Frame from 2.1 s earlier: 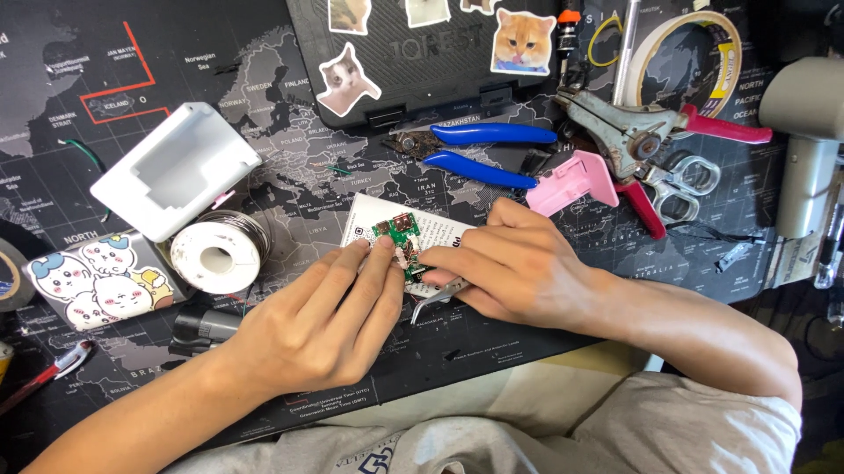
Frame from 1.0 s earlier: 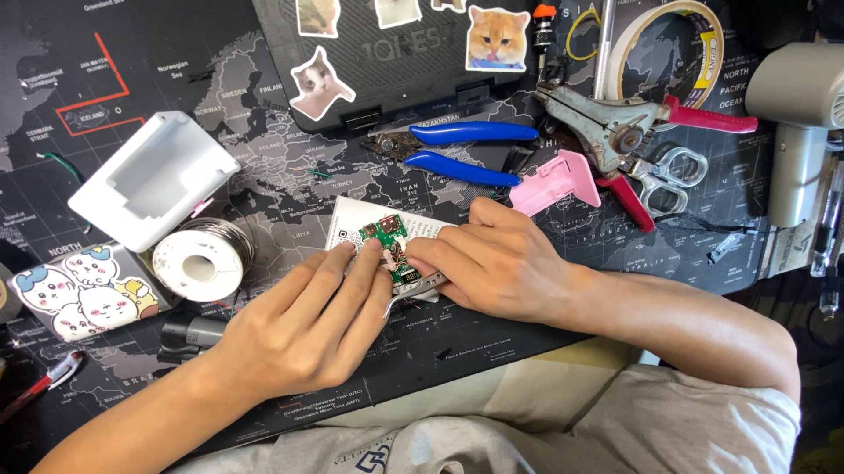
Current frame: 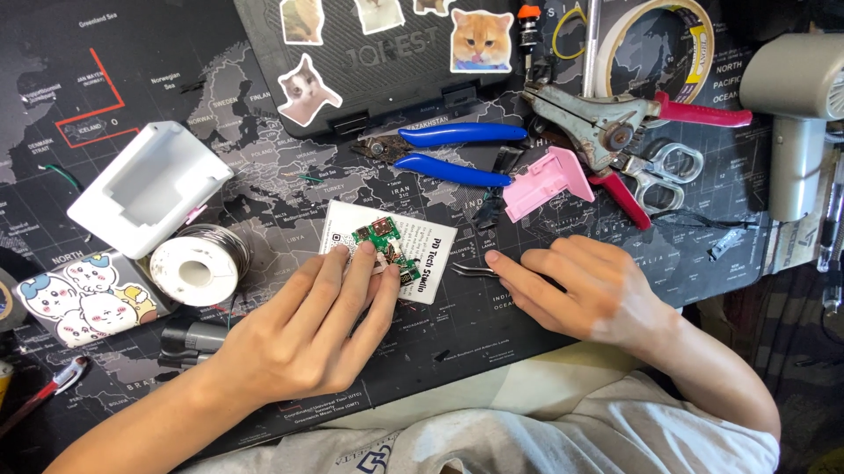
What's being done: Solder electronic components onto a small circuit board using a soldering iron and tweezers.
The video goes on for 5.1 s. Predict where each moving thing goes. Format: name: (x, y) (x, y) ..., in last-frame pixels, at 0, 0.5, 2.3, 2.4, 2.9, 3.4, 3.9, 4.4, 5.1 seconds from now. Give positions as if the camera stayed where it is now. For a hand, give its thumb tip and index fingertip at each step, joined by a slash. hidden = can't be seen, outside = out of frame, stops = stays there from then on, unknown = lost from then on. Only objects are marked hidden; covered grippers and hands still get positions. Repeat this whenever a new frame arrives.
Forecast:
curved metal tweezers: (485, 273) (489, 274) (456, 275) stops
black soldering iron: hidden hidden hidden hidden (608, 250) (596, 268) (576, 280) (559, 274) (552, 274)
small green circuit board: (388, 249) (390, 249) (382, 241) (378, 238) (368, 241) stops
left hand: (385, 278)/(389, 271) (385, 273)/(392, 266) (372, 277)/(386, 257) (370, 282)/(383, 256) (361, 283)/(372, 256) (370, 265)/(374, 261) (368, 274)/(374, 260) (363, 295)/(374, 261) (357, 298)/(374, 259)
right hand: (506, 278)/(493, 258) (505, 290)/(501, 263) outside outside (618, 229)/(619, 226) (587, 249)/(579, 246) (557, 264)/(554, 256) (529, 266)/(536, 258) (521, 265)/(530, 258)

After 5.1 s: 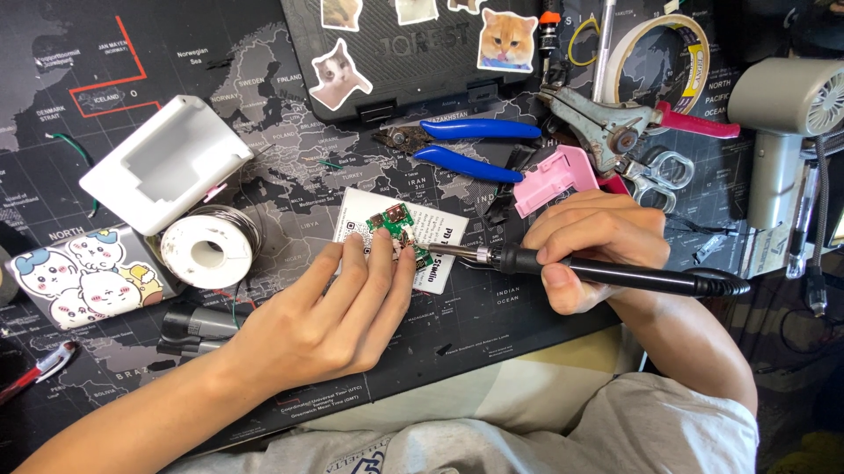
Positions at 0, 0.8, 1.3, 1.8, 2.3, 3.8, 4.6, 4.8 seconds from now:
black soldering iron: (570, 267) (571, 267) (571, 268) (590, 271) (597, 273) (528, 225) (525, 217) (520, 215)
small green circuit board: (400, 233) (400, 232) (400, 232) (400, 232) (400, 235) (382, 231) (394, 217) (390, 214)
white printed business card: (400, 240) (400, 240) (400, 240) (400, 240) (400, 240) (377, 233) (381, 224) (377, 221)
left hand: (389, 286)/(403, 250) (391, 279)/(403, 249) (390, 279)/(404, 249) (392, 270)/(403, 248) (398, 267)/(397, 256) (355, 251)/(363, 249) (380, 247)/(388, 236) (375, 251)/(387, 231)
right hand: (543, 259)/(548, 254) (545, 258)/(549, 252) (544, 259)/(551, 254) (566, 261)/(571, 256) (580, 270)/(585, 258) (514, 271)/(507, 238) (512, 264)/(504, 226) (507, 263)/(499, 226)

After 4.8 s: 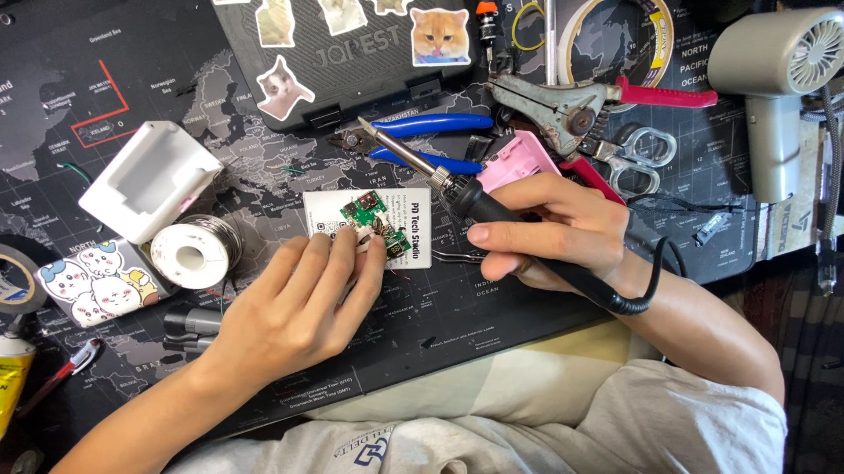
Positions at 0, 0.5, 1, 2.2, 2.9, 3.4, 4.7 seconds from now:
black soldering iron: (496, 216) (453, 230) (399, 252) (418, 237) (402, 236) (403, 227) (528, 264)
left hand: (362, 258)/(373, 239) (382, 251)/(365, 234) (356, 253)/(357, 241) (356, 259)/(373, 251) (367, 267)/(375, 261) (376, 265)/(383, 256) (369, 261)/(395, 242)
right hand: (487, 265)/(473, 228) (441, 255)/(434, 255) (426, 273)/(397, 282) (434, 265)/(412, 261) (423, 260)/(394, 257) (429, 253)/(393, 251) (534, 319)/(515, 289)

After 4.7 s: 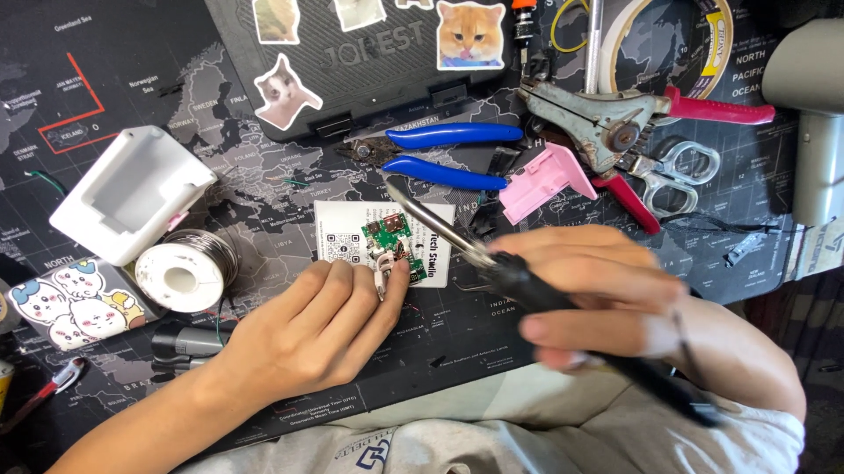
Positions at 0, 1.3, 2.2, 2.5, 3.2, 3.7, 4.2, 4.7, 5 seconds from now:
black soldering iron: (543, 300) (581, 283) (584, 282) (583, 283) (583, 285) (584, 284) (591, 284) (625, 282) (627, 281)
left hand: (372, 285)/(400, 264) (381, 308)/(401, 273) (380, 305)/(402, 271) (380, 302)/(404, 271) (384, 298)/(405, 269) (381, 296)/(406, 271) stops
right hand: (548, 360)/(529, 328) (542, 292)/(539, 276) (544, 288)/(543, 276) (541, 290)/(541, 276) (539, 288)/(540, 278) (537, 287)/(535, 275) (546, 284)/(543, 275) (619, 281)/(608, 268) (617, 281)/(607, 271)

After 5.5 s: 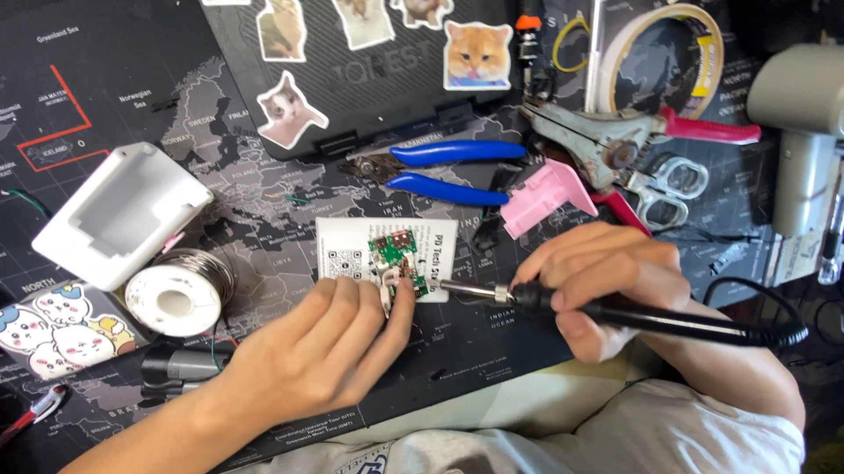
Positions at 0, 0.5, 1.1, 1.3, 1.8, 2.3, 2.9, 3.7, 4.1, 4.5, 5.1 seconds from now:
black soldering iron: (600, 312) (571, 323) (551, 346) (551, 346) (547, 345) (546, 346) (547, 346) (547, 344) (573, 340) stops
left hand: (382, 312)/(403, 282) (394, 336)/(401, 286) (392, 324)/(408, 284) (394, 317)/(412, 283) (392, 304)/(414, 282) (392, 309)/(413, 280) (397, 310)/(411, 279) (394, 308)/(410, 279) (390, 308)/(412, 278) (394, 307)/(412, 280) (391, 292)/(399, 289)
right hand: (560, 308)/(563, 302) (544, 336)/(561, 317) (527, 363)/(533, 347) (526, 363)/(533, 345) (523, 352)/(532, 342) (527, 367)/(531, 341) (527, 370)/(528, 341) (528, 376)/(530, 342) (557, 355)/(563, 335) (567, 350)/(576, 331) (565, 354)/(575, 330)

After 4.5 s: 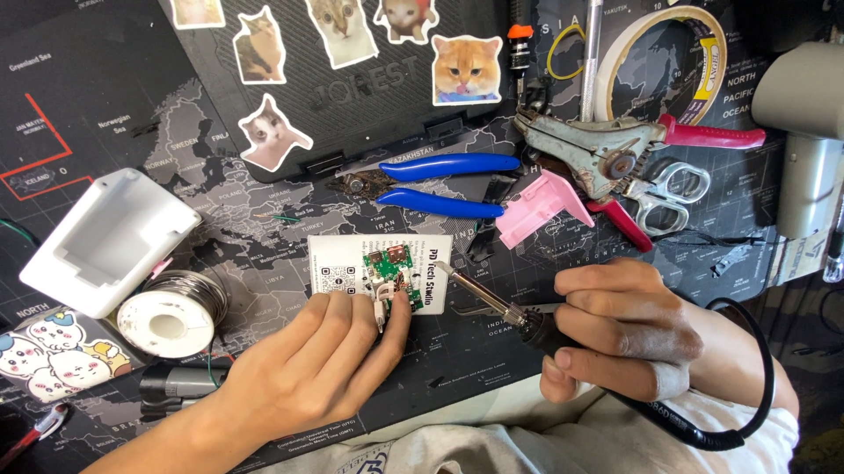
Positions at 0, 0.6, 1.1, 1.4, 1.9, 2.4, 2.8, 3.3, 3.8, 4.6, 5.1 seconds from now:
black soldering iron: (574, 355) (572, 356) (563, 362) (559, 366) (559, 363) (559, 346) (553, 358) (543, 364) (543, 365) (541, 351) (543, 350)
small green circuit board: (392, 274) (389, 276) (380, 278) (378, 281) (378, 279) (370, 266) (369, 275) stops
white printed business card: (378, 275) (378, 275) (378, 275) (378, 275) (378, 275) (361, 263) (360, 269) stops
left hand: (379, 327)/(399, 296) (376, 312)/(384, 308) (381, 335)/(375, 330) (380, 350)/(384, 317) (388, 324)/(378, 319) (383, 304)/(377, 304) (362, 318)/(367, 307) (369, 331)/(373, 310) (354, 320)/(372, 305) (358, 317)/(375, 304) (365, 320)/(375, 306)
right hand: (562, 372)/(571, 350) (559, 378)/(570, 351) (553, 378)/(564, 357) (543, 388)/(560, 367) (546, 379)/(559, 359) (532, 349)/(550, 330) (531, 365)/(544, 344) (528, 405)/(532, 359) (526, 391)/(531, 360) (515, 353)/(518, 341) (512, 351)/(521, 340)

